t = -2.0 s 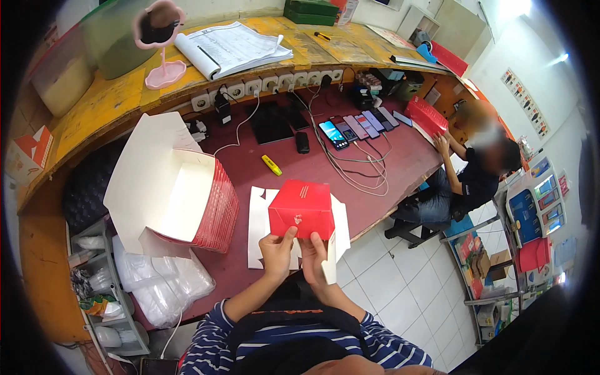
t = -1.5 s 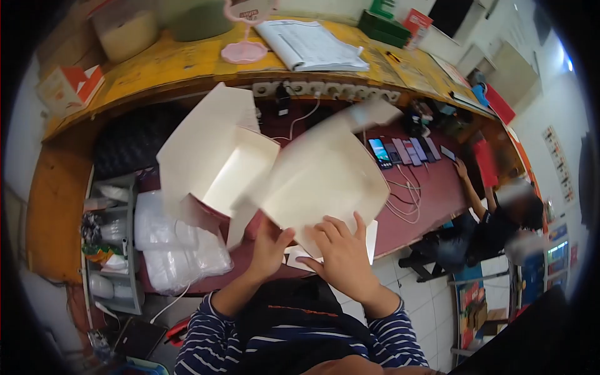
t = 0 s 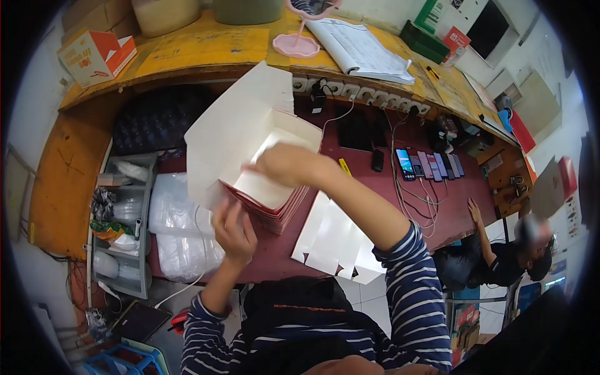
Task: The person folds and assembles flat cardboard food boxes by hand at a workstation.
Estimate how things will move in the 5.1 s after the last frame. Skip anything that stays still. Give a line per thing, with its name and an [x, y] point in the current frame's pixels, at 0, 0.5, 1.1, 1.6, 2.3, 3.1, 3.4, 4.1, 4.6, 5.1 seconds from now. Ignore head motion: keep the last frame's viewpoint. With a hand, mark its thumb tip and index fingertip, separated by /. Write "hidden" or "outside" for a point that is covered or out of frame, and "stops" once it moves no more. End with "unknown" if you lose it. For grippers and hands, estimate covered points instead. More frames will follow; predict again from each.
red and white cardboard food box: [262, 153] [275, 157] stops
red and white cardboard food box: [336, 240] [336, 240] [376, 201] [413, 231] [402, 234] [418, 245] [385, 261] [397, 237] [398, 218] [391, 227]
left hand: [248, 214]/[242, 207] [328, 262]/[328, 251] [371, 226]/[374, 214] [402, 268]/[407, 258] [401, 251]/[400, 229] [390, 246]/[394, 244] [356, 216]/[366, 226] [379, 255]/[381, 242] [379, 240]/[380, 236] [362, 229]/[373, 227]
right hand: [247, 169]/[266, 172] [331, 244]/[326, 247] [388, 258]/[377, 251] [415, 271]/[418, 272] [415, 264]/[416, 267] [391, 264]/[410, 254] [419, 276]/[409, 257] [405, 256]/[413, 250] [427, 255]/[421, 245] [404, 247]/[410, 241]

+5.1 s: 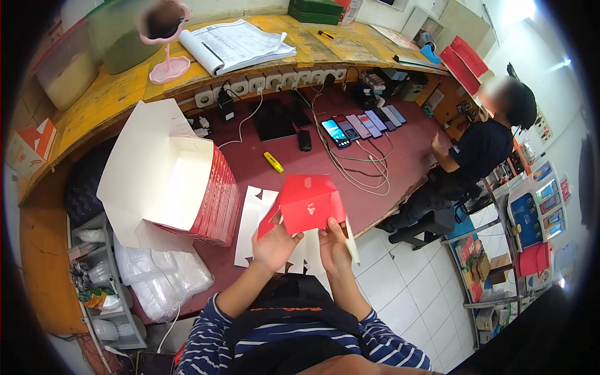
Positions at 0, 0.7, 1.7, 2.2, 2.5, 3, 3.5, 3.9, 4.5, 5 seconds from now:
red and white cardboard food box: [307, 204] [305, 215] [153, 179] [166, 171] [166, 178] [178, 170] stops
red and white cardboard food box: [262, 225] [262, 225] [262, 225] [262, 225] [262, 225] [262, 225] [297, 217] [330, 178] [344, 201] [335, 209]
left hand: [277, 217]/[288, 211] [281, 241]/[262, 217] [180, 242]/[179, 241] [164, 233]/[157, 221] [189, 235]/[162, 223] [256, 248]/[249, 240] [275, 238]/[275, 242] [308, 211]/[307, 198] [341, 229]/[339, 216] [341, 233]/[342, 220]
right hand: [331, 220]/[336, 211] [284, 252]/[286, 228] [182, 232]/[188, 224] [167, 222]/[173, 217] [154, 138]/[175, 126] [223, 101]/[214, 107] [269, 272]/[274, 278] [344, 240]/[341, 235] [371, 232]/[376, 232] [362, 232]/[363, 230]

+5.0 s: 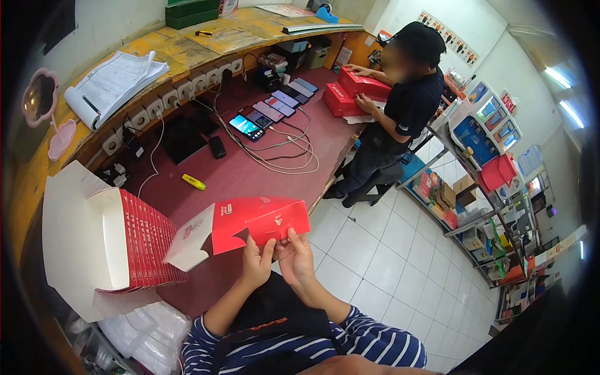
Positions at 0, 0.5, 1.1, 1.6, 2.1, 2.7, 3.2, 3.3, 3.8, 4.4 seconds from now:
red and white cardboard food box: [246, 225] [296, 217] [249, 223] [254, 222] [248, 215] [247, 216] [244, 230] [219, 224] [80, 254] [83, 243]
left hand: [269, 240]/[266, 225] [244, 238]/[250, 225] [187, 242]/[207, 228] [244, 259]/[232, 236] [234, 243]/[220, 230] [199, 236]/[207, 230] [222, 268]/[204, 260] [209, 261]/[182, 244] [134, 299]/[128, 297] [132, 299]/[128, 294]
right hand: [292, 230]/[293, 228] [270, 258]/[286, 239] [302, 225]/[291, 222] [262, 244]/[267, 230] [261, 239]/[271, 217] [257, 226]/[265, 211] [227, 250]/[225, 237] [209, 271]/[202, 251] [117, 299]/[116, 284] [110, 287]/[113, 280]

